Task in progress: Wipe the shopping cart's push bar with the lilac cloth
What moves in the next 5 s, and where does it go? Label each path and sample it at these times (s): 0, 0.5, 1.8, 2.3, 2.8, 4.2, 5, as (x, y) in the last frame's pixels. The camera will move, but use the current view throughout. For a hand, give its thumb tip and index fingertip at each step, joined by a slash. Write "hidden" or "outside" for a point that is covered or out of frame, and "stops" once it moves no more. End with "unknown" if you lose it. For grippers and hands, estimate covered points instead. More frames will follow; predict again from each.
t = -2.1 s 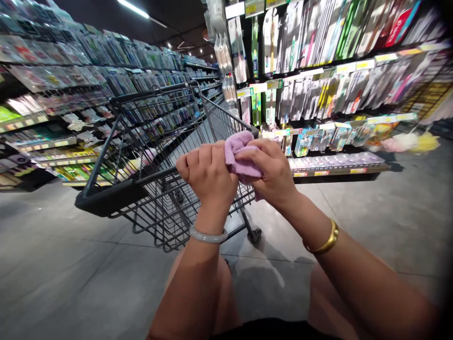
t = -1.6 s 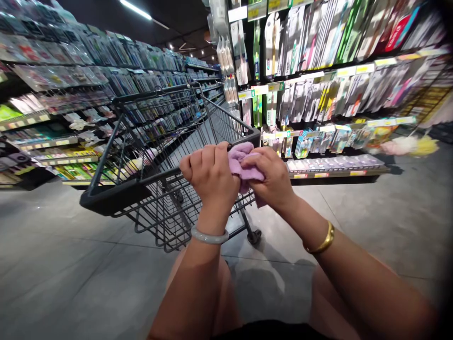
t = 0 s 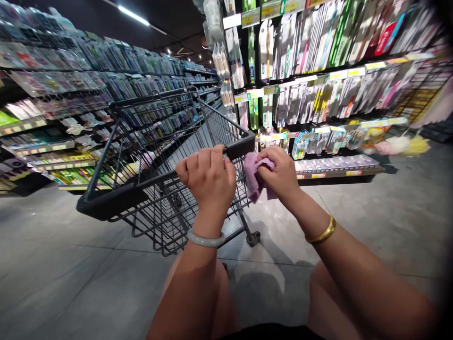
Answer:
lilac cloth: (256, 174) (258, 174) (246, 180) (246, 184) (245, 185) (241, 182) (241, 181)
right hand: (260, 167)/(256, 165) (261, 167)/(258, 165) (251, 178)/(246, 175) (250, 178)/(247, 176) (248, 180)/(244, 178) (239, 191)/(236, 182) (238, 191)/(237, 183)

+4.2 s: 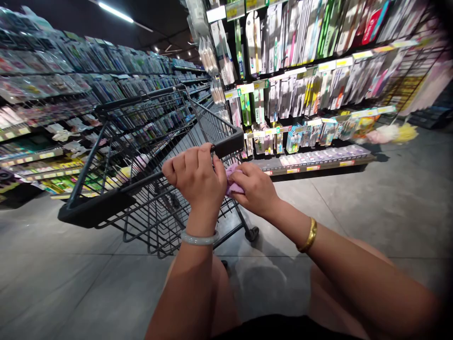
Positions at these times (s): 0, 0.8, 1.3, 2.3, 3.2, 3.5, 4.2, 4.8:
lilac cloth: (233, 179) (233, 179) (233, 181) (233, 181) (239, 169) (248, 157) (229, 161) (241, 143)
dark wire shopping cart: (161, 169) (162, 168) (162, 168) (166, 171) (164, 169) (165, 170) (162, 173) (155, 179)
left hand: (215, 158)/(213, 146) (216, 158)/(214, 145) (216, 157)/(212, 145) (218, 160)/(214, 145) (217, 159)/(215, 146) (216, 158)/(214, 146) (215, 159)/(214, 146) (207, 162)/(205, 156)
right hand: (231, 189)/(228, 180) (231, 189)/(228, 181) (231, 189)/(228, 179) (232, 193)/(228, 185) (235, 175)/(232, 171) (242, 164)/(240, 161) (234, 165)/(229, 162) (240, 153)/(235, 151)

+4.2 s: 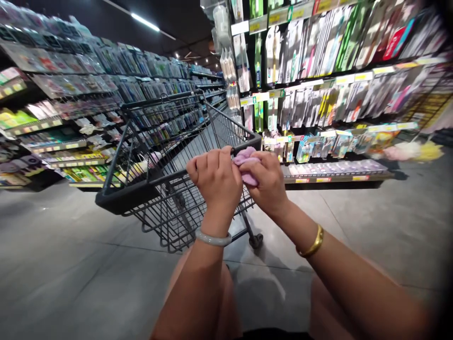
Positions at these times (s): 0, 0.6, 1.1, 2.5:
lilac cloth: (246, 164) (260, 148) (250, 162) (211, 200)
dark wire shopping cart: (185, 170) (179, 175) (162, 184) (145, 215)
left hand: (234, 161)/(233, 149) (227, 163)/(225, 157) (204, 165)/(200, 180) (109, 228)/(118, 260)
right hand: (251, 168)/(247, 166) (258, 158)/(254, 155) (253, 160)/(247, 157) (217, 181)/(205, 181)

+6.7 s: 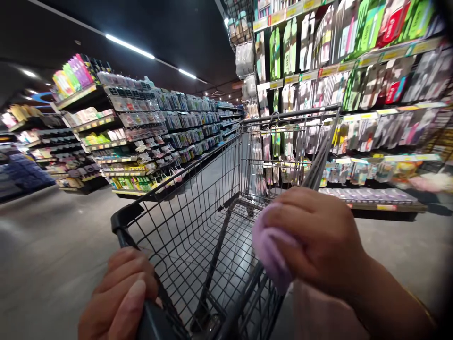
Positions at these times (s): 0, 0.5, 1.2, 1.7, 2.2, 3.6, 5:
lilac cloth: (273, 246) (261, 327) (267, 270) (236, 227) (274, 198) (308, 164) (303, 161)
dark wire shopping cart: hidden hidden (282, 210) (316, 194) (334, 189) (334, 164) (336, 165)
right hand: (265, 240)/(260, 240) (270, 309)/(271, 302) (267, 247)/(264, 237) (246, 213)/(251, 213) (282, 176)/(284, 181) (311, 164)/(315, 153) (301, 165)/(302, 154)

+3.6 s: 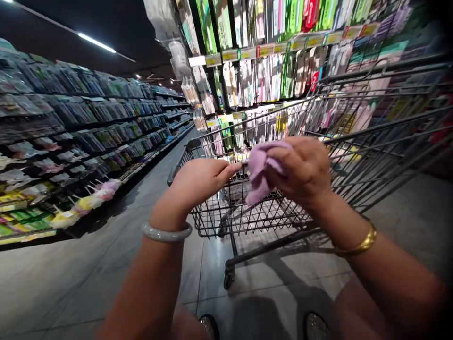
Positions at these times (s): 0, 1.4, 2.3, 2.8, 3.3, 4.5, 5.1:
lilac cloth: (263, 168) (256, 166) (295, 149) (293, 150) (290, 150) (266, 164) (275, 164)
left hand: (242, 164)/(222, 182) (248, 159)/(230, 174) (242, 152)/(228, 175) (238, 151)/(228, 172) (239, 151)/(228, 171) (235, 153)/(227, 171) (235, 153)/(227, 172)
right hand: (267, 168)/(269, 152) (255, 170)/(254, 155) (290, 148)/(291, 135) (288, 147)/(290, 135) (280, 153)/(285, 139) (268, 167)/(265, 154) (271, 163)/(271, 150)

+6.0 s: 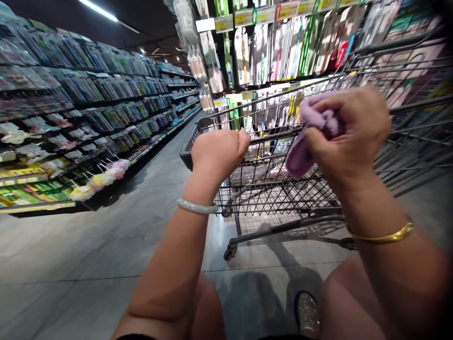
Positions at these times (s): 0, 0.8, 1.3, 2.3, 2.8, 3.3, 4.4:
lilac cloth: (311, 130) (300, 140) (277, 145) (297, 142) (302, 140) (300, 139) (297, 144)
right hand: (309, 129)/(310, 114) (296, 137)/(300, 122) (273, 152)/(274, 138) (297, 138)/(297, 124) (301, 135)/(301, 121) (298, 136)/(296, 121) (300, 133)/(299, 124)

